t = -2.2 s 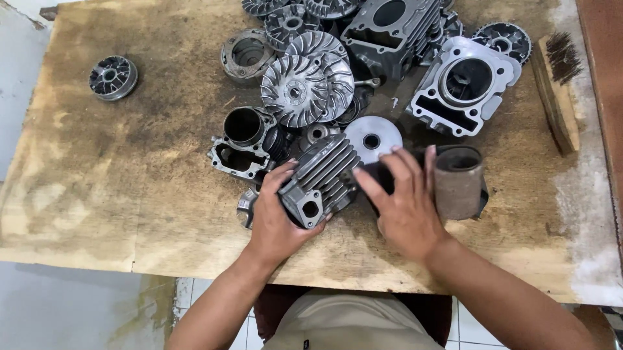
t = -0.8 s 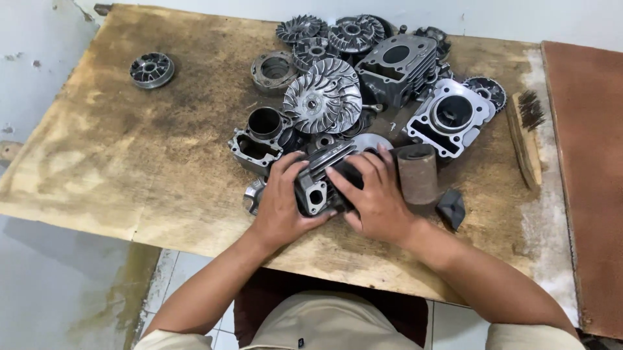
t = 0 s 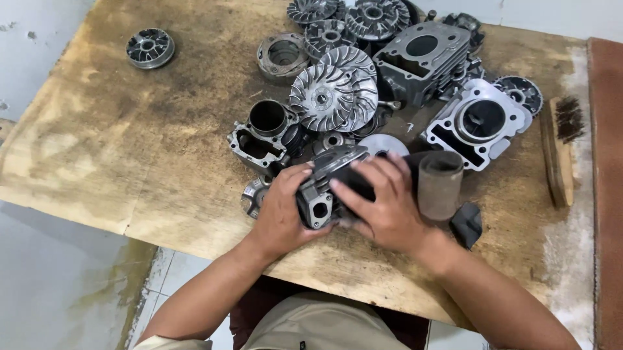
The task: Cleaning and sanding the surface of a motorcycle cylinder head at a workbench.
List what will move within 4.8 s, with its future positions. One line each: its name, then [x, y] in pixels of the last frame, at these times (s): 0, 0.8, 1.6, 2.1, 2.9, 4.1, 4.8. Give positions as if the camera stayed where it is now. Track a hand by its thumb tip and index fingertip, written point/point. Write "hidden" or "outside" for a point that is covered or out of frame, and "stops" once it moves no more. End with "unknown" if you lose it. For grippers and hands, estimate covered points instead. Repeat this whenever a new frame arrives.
finned grey cylinder head: [327, 187] [330, 185] [328, 184] [334, 184] [341, 179] [330, 172] [323, 173]
roll of sandpaper: [430, 183] [441, 179] [436, 180] [459, 170] [448, 180] [448, 186] [426, 179]
left hand: [335, 218]/[309, 171] [338, 220]/[312, 178] [337, 220]/[311, 181] [336, 217]/[307, 177] [344, 210]/[331, 154] [338, 201]/[303, 156] [332, 205]/[300, 163]
right hand: [337, 220]/[332, 183] [346, 213]/[333, 178] [335, 221]/[331, 179] [358, 193]/[360, 148] [365, 186]/[367, 142] [377, 194]/[371, 150] [348, 215]/[332, 186]

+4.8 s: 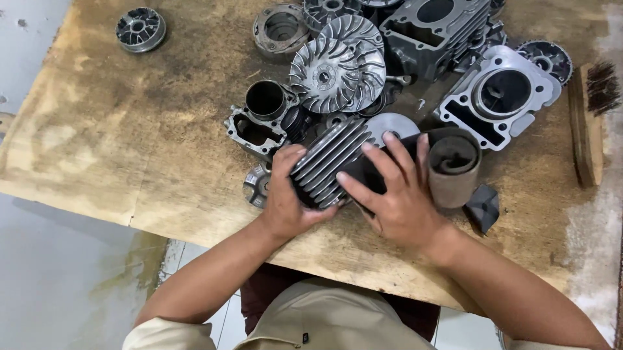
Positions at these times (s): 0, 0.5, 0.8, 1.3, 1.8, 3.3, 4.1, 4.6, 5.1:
finned grey cylinder head: [329, 162] [327, 160] [329, 160] [330, 155] [340, 151] [350, 155] [349, 158] [351, 154] [357, 154]
roll of sandpaper: [441, 166] [431, 143] [427, 131] [406, 149] [418, 148] [426, 164] [431, 152] [425, 169] [425, 207]
left hand: [339, 196]/[303, 151] [337, 191]/[304, 143] [337, 194]/[304, 148] [344, 197]/[307, 147] [343, 193]/[316, 145] [354, 204]/[338, 153] [353, 203]/[338, 155] [351, 205]/[340, 155] [347, 193]/[342, 153]
right hand: [356, 206]/[339, 176] [359, 198]/[336, 178] [368, 202]/[339, 174] [364, 215]/[329, 201] [374, 211]/[340, 184] [366, 227]/[335, 212] [366, 208]/[343, 179] [363, 218]/[333, 204] [356, 222]/[328, 199]

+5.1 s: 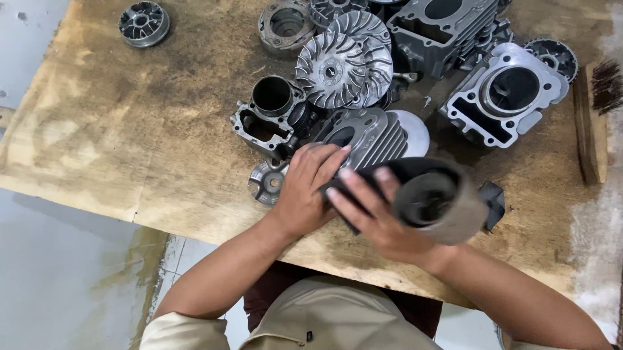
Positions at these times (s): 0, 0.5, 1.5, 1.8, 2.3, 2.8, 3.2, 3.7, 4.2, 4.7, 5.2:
finned grey cylinder head: [362, 148] [359, 150] [354, 148] [353, 148] stops
roll of sandpaper: [430, 200] [447, 190] [440, 170] [436, 166] [422, 152] [431, 158] [450, 143] [425, 157] [453, 135] [427, 157] [438, 139]
left hand: [352, 187]/[348, 147] [358, 196]/[344, 148] [353, 195]/[331, 142] [353, 197]/[327, 140] [349, 192]/[322, 138] [354, 198]/[326, 140] [354, 199]/[332, 143] [353, 199]/[334, 146] [353, 201]/[334, 148] [351, 200]/[335, 150] [355, 203]/[340, 151]
right hand: [360, 216]/[332, 193] [362, 184]/[349, 190] [370, 183]/[346, 191] [362, 184]/[343, 194] [379, 230]/[344, 206] [376, 204]/[352, 179] [375, 206]/[352, 178] [372, 218]/[347, 187] [375, 215]/[347, 177] [368, 208]/[346, 179] [369, 224]/[336, 197]

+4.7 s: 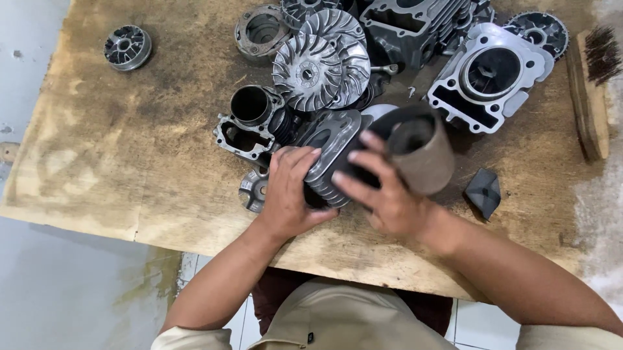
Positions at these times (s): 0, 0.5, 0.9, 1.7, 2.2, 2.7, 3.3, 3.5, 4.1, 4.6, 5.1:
roll of sandpaper: [411, 150] [418, 130] [419, 141] [439, 159] [445, 152] [447, 155] [463, 155] [454, 159] [465, 155] [452, 162] [451, 155]
left hand: [342, 200]/[317, 152] [345, 203]/[321, 152] [342, 201]/[318, 151] [334, 190]/[305, 142] [331, 186]/[298, 138] [331, 186]/[298, 139] [330, 186]/[297, 139] [332, 187]/[299, 141] [335, 200]/[309, 149] stops
right hand: [356, 207]/[332, 180] [357, 224]/[323, 199] [357, 204]/[335, 180] [355, 210]/[332, 189] [362, 181]/[344, 158] [357, 186]/[340, 158] [362, 170]/[348, 142] [354, 181]/[341, 151] [355, 172]/[351, 127] [337, 203]/[328, 163] [338, 201]/[337, 146]

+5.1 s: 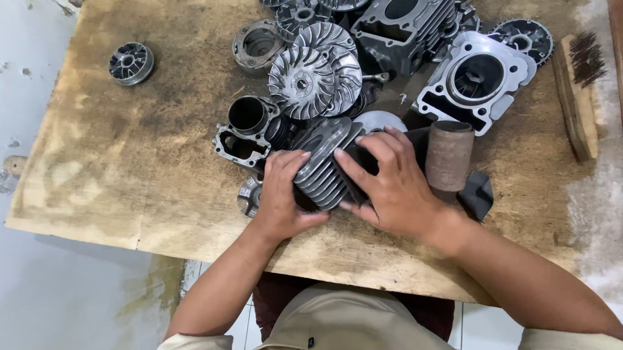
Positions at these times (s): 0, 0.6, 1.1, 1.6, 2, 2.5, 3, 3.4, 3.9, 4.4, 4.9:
finned grey cylinder head: [327, 162] [319, 158] [324, 143] [323, 161] [325, 169] [328, 169] [329, 169] [332, 169] [330, 171] stops
roll of sandpaper: [443, 156] [444, 157] [452, 174] [446, 168] [435, 174] [431, 173] [437, 169] [438, 172] [438, 182] [430, 175] [442, 173]
left hand: [335, 206]/[306, 154] [332, 187]/[304, 125] [334, 170]/[303, 117] [334, 191]/[300, 144] [329, 205]/[302, 160] [328, 206]/[300, 166] [329, 205]/[302, 166] [329, 205]/[303, 167] [330, 208]/[305, 170] stops
right hand: [335, 204]/[332, 150] [343, 169]/[345, 120] [347, 164]/[365, 114] [357, 182]/[349, 141] [341, 209]/[320, 181] [337, 209]/[318, 192] [343, 205]/[325, 182] [343, 213]/[324, 189] [344, 225]/[322, 199] [338, 226]/[317, 200] [340, 200]/[328, 169]

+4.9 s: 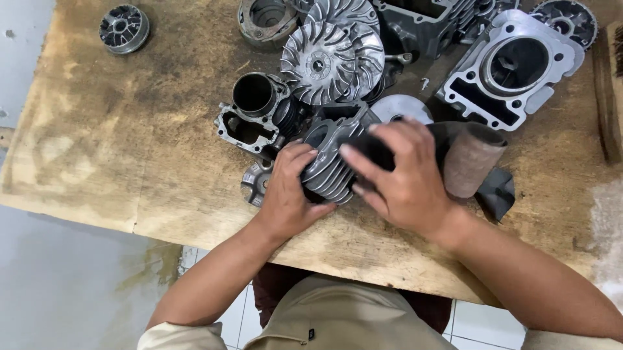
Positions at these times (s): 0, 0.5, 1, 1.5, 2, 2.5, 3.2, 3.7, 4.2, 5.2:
roll of sandpaper: [465, 159] [469, 159] [478, 165] [469, 166] [472, 173] [484, 192] [477, 212] [486, 206] [486, 210] [490, 204]
left hand: [339, 196]/[314, 155] [338, 194]/[314, 153] [335, 192]/[311, 149] [332, 190]/[305, 145] stops
right hand: [352, 184]/[340, 149] [351, 189]/[343, 153] [361, 174]/[361, 133] [351, 197]/[347, 158] [349, 196]/[352, 150] [355, 184]/[371, 136] [353, 211]/[354, 164] [359, 200]/[366, 151] [360, 207]/[366, 158] [359, 195]/[377, 141]

